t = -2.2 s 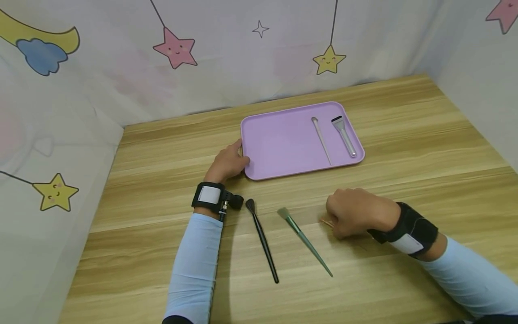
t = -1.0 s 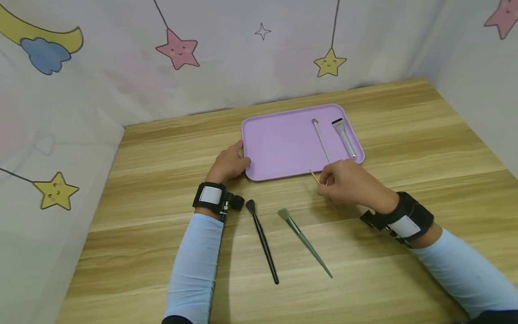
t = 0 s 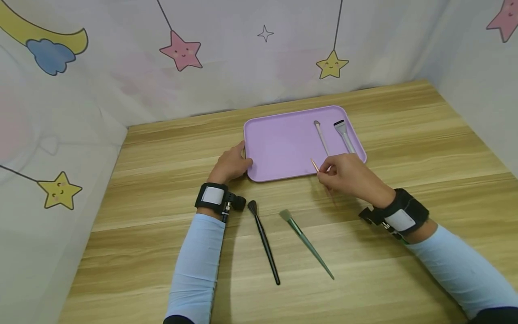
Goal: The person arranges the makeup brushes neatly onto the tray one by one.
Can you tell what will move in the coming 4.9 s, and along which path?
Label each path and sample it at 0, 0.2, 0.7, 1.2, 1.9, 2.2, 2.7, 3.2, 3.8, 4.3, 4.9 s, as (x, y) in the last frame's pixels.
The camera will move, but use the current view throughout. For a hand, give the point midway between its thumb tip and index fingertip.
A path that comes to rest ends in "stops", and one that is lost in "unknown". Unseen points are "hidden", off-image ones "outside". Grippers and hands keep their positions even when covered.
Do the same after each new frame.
thin pink makeup brush: (323, 180) (323, 178) (319, 173) (315, 166) (312, 160) (311, 158) (310, 156) stops
right hand: (315, 176) (314, 173) (311, 167) (307, 160) (306, 156) (305, 155) (304, 154) (302, 155) (304, 155) (300, 150) (295, 156)

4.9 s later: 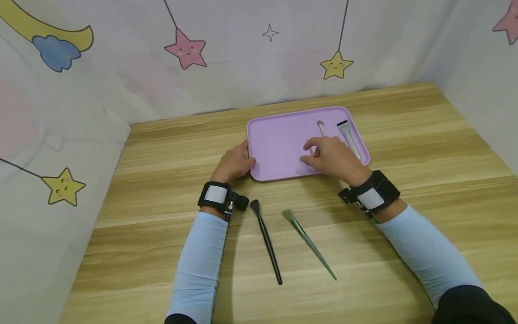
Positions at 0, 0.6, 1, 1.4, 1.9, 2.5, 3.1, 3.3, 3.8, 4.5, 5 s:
right hand: (298, 156) (297, 165) (297, 168) (297, 171) (295, 177) (296, 187) (295, 196) (296, 200) (296, 207) (298, 216) (298, 227)

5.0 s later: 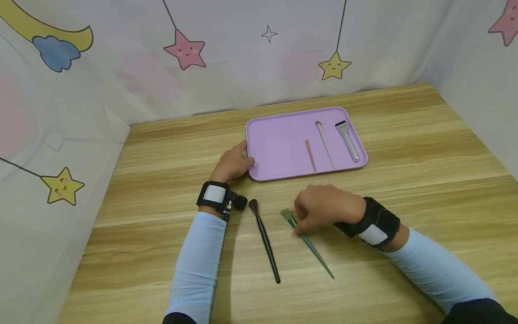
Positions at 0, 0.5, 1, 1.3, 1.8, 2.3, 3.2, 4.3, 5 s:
green makeup brush: (308, 242) (308, 242) (307, 238) (301, 231) (297, 223) (293, 209) (293, 194) (294, 184) (295, 175)
right hand: (296, 226) (298, 233) (299, 229) (295, 225) (290, 219) (283, 206) (284, 189) (286, 179) (287, 171)

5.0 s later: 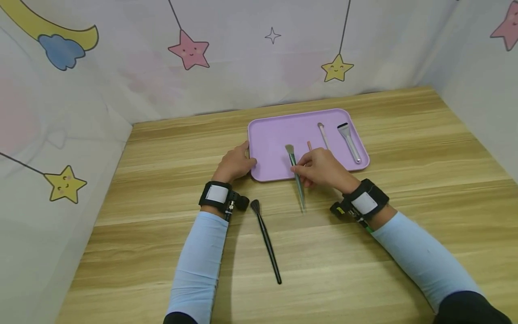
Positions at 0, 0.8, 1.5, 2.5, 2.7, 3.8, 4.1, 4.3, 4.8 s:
green makeup brush: (297, 176) (296, 168) (294, 161) (292, 154) (291, 156) (290, 151) stops
right hand: (289, 172) (289, 164) (287, 157) (285, 152) (285, 153) (288, 161) (284, 160) (279, 163) (276, 168)

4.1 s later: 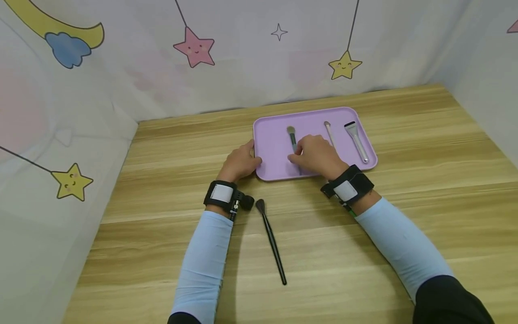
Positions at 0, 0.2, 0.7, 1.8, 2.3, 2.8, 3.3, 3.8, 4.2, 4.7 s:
right hand: (289, 159) (285, 163) (281, 168) (278, 181) (277, 185) (276, 189) (275, 194) (274, 200) (273, 203) (273, 207)

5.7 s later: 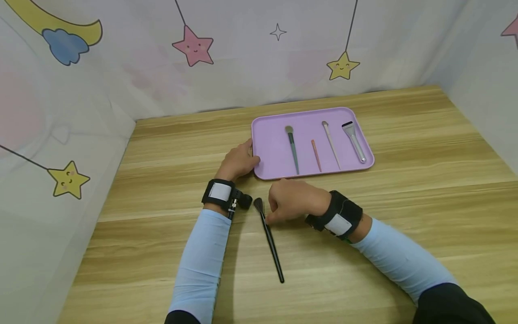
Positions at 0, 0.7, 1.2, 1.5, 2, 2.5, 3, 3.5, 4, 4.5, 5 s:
black makeup brush: (270, 240) (270, 240) (271, 239) (275, 233) (281, 219) (280, 204) (278, 190) (277, 178) (277, 172) (276, 165) (276, 162)
right hand: (270, 219) (266, 229) (266, 230) (270, 226) (275, 212) (276, 202) (275, 189) (274, 177) (272, 169) (270, 162) (269, 159)

